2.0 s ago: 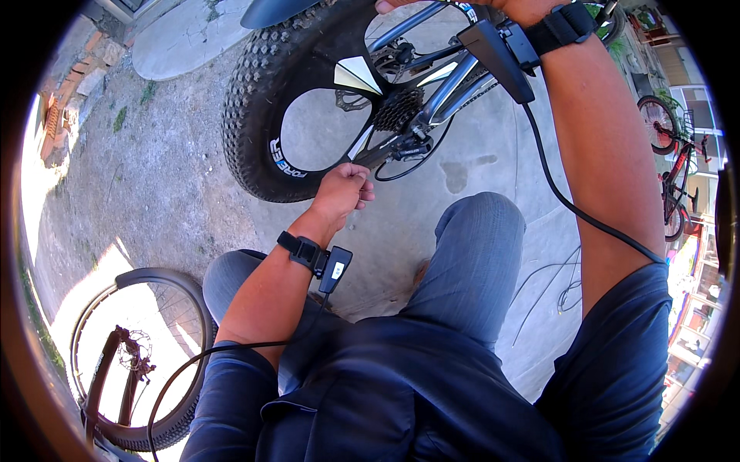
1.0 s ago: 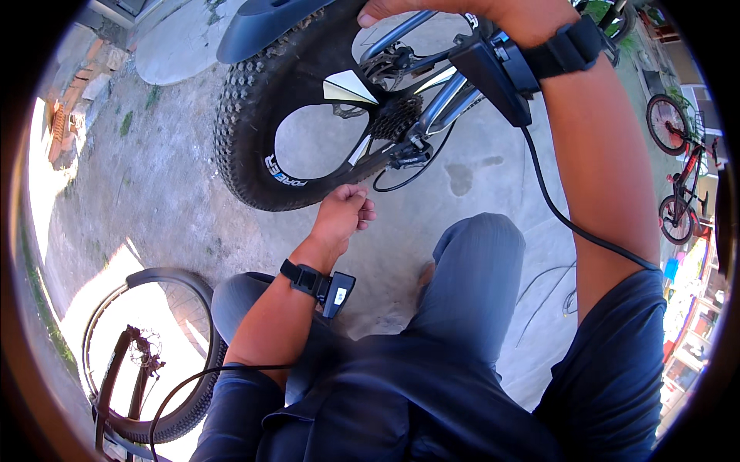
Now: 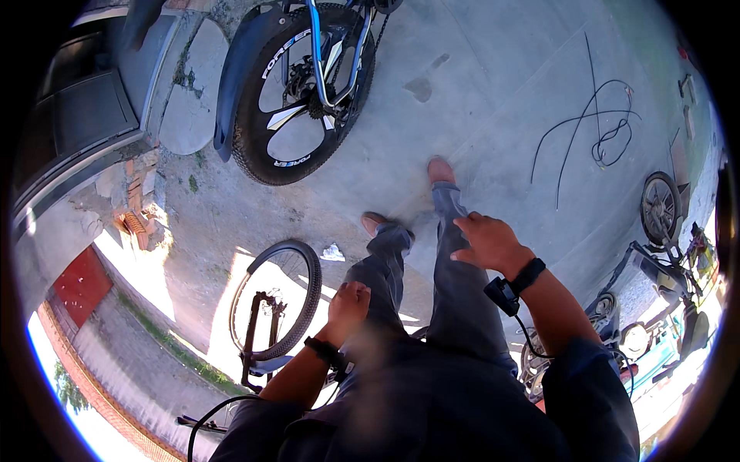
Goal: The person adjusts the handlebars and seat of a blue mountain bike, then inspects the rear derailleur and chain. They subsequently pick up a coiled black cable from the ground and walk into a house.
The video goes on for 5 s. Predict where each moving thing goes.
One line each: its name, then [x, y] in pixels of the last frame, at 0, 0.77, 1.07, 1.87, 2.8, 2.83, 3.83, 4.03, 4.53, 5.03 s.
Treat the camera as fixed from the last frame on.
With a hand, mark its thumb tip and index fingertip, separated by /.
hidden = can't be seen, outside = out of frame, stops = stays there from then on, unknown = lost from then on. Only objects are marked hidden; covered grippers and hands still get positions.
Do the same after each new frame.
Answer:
left hand: [367, 290]/[363, 287] [395, 314]/[387, 285] [392, 321]/[388, 295] [385, 314]/[380, 293] [325, 255]/[321, 239] [324, 254]/[320, 238] [319, 250]/[317, 233] stops
right hand: [456, 255]/[458, 220] [456, 323]/[470, 301] [462, 327]/[471, 308] [470, 319]/[477, 301] [352, 119]/[352, 114] [351, 119]/[351, 115] [344, 120]/[342, 119] [342, 121]/[341, 116] [335, 126]/[335, 124] [337, 127]/[335, 126]

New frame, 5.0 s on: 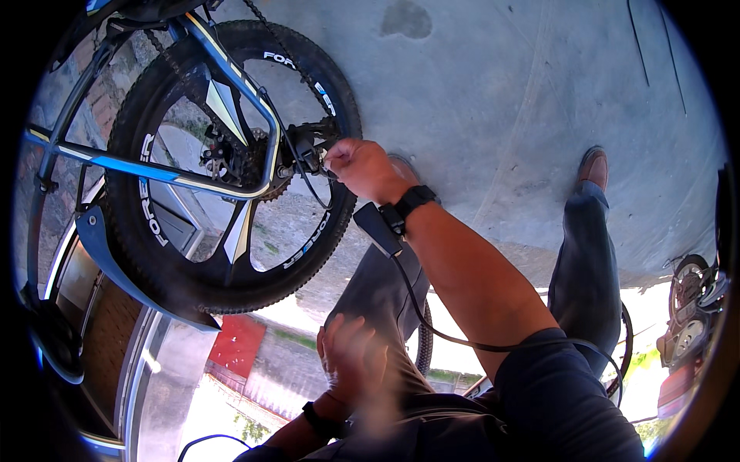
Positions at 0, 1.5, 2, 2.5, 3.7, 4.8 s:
left hand: [379, 350]/[370, 334] [379, 349]/[369, 333] [391, 353]/[382, 336] [410, 345]/[401, 332] [355, 402]/[351, 382] outside
right hand: [328, 163]/[328, 162] [327, 150]/[322, 149] [393, 141]/[386, 142] [554, 219]/[551, 211] [651, 382]/[651, 369] unknown

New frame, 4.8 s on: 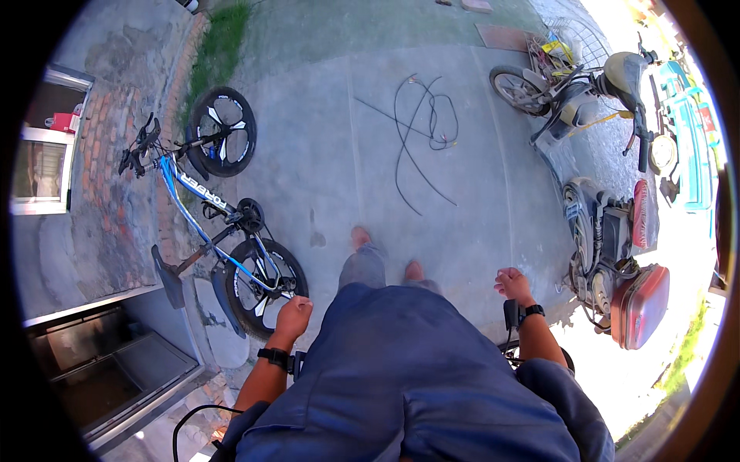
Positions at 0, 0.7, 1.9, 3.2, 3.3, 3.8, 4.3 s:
left hand: [311, 303]/[307, 302] [289, 176]/[287, 179] [354, 86]/[349, 93] [363, 70]/[358, 74] [366, 74]/[361, 78] [379, 79]/[381, 78] [380, 72]/[382, 71]
right hand: [500, 273]/[498, 274] [480, 206]/[479, 210] [520, 145]/[517, 149] [478, 133]/[478, 137] [466, 130]/[468, 134] [444, 149]/[449, 152] [437, 152]/[442, 159]

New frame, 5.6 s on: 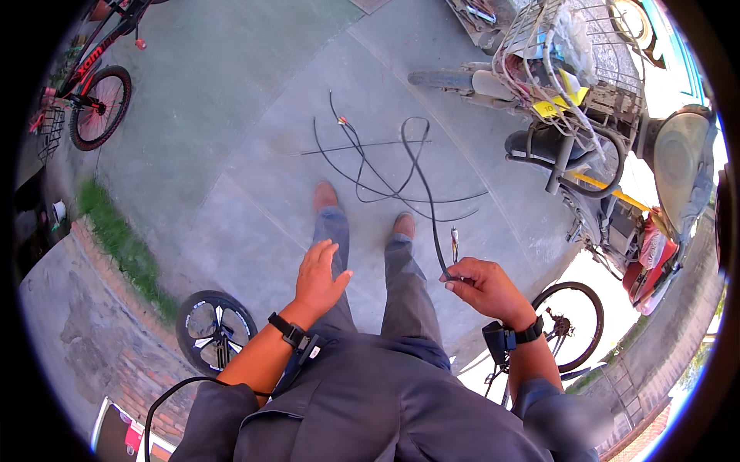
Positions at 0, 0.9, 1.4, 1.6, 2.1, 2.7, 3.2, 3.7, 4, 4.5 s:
black AV cable with colored plugs: [417, 165] [428, 235] [392, 269] [347, 316] [312, 205] [284, 73] outside hidden hidden hidden
left hand: [346, 273]/[334, 245] [223, 309]/[219, 307] [370, 365]/[362, 355] [329, 353]/[317, 345] [193, 284]/[193, 286] [211, 179]/[212, 179] outside unknown
right hand: [451, 281]/[447, 276] [691, 337]/[692, 330] [391, 335]/[398, 315] [359, 354]/[377, 341] [412, 261]/[435, 251] [257, 14]/[280, 32] unknown

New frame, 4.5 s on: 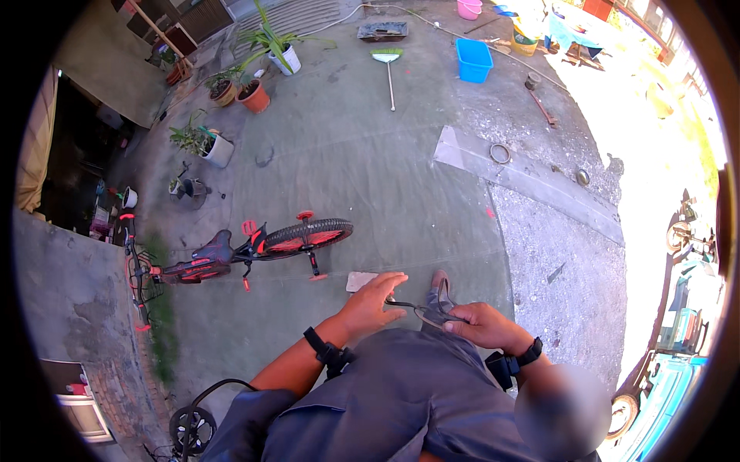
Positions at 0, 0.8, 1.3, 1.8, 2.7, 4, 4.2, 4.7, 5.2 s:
black AV cable with colored plugs: [428, 313] [428, 89] [364, 18] [345, 2] outside outside outside outside outside
aluminium-framed glass door: hidden hidden hidden hidden [246, 19] [246, 19] [246, 19] [246, 19] outside
left hand: [403, 313]/[406, 283] [410, 91]/[414, 100] [351, 14]/[356, 18] outside/[336, 3] [314, 8]/[314, 14] outside outside outside outside
right hand: [447, 325]/[453, 325] [445, 68]/[442, 80] [364, 31]/[360, 37] [347, 12]/[348, 16] outside outside outside outside outside

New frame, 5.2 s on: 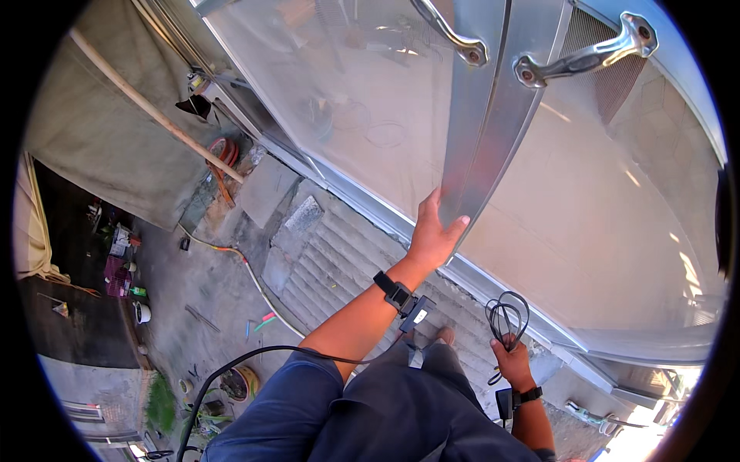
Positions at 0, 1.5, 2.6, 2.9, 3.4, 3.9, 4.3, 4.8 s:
black AV cable with colored plugs: [506, 321] [357, 144] [519, 77] [537, 80] [569, 86] [633, 157] [673, 169] [700, 215]
aluminium-framed glass door: [358, 98] [189, 98] outside outside hidden hidden hidden hidden
left hand: [465, 219]/[437, 189] [266, 288]/[276, 297] [307, 120]/[311, 133] [338, 98]/[337, 106] [404, 73]/[402, 74] [508, 66]/[505, 69] [563, 81]/[558, 84] [649, 118]/[644, 121]
right hand: [493, 342]/[502, 350] [355, 162]/[367, 168] [503, 82]/[505, 91] [520, 83]/[521, 91] [554, 83]/[550, 92] [620, 147]/[614, 149] [664, 160]/[660, 162] [696, 205]/[692, 203]

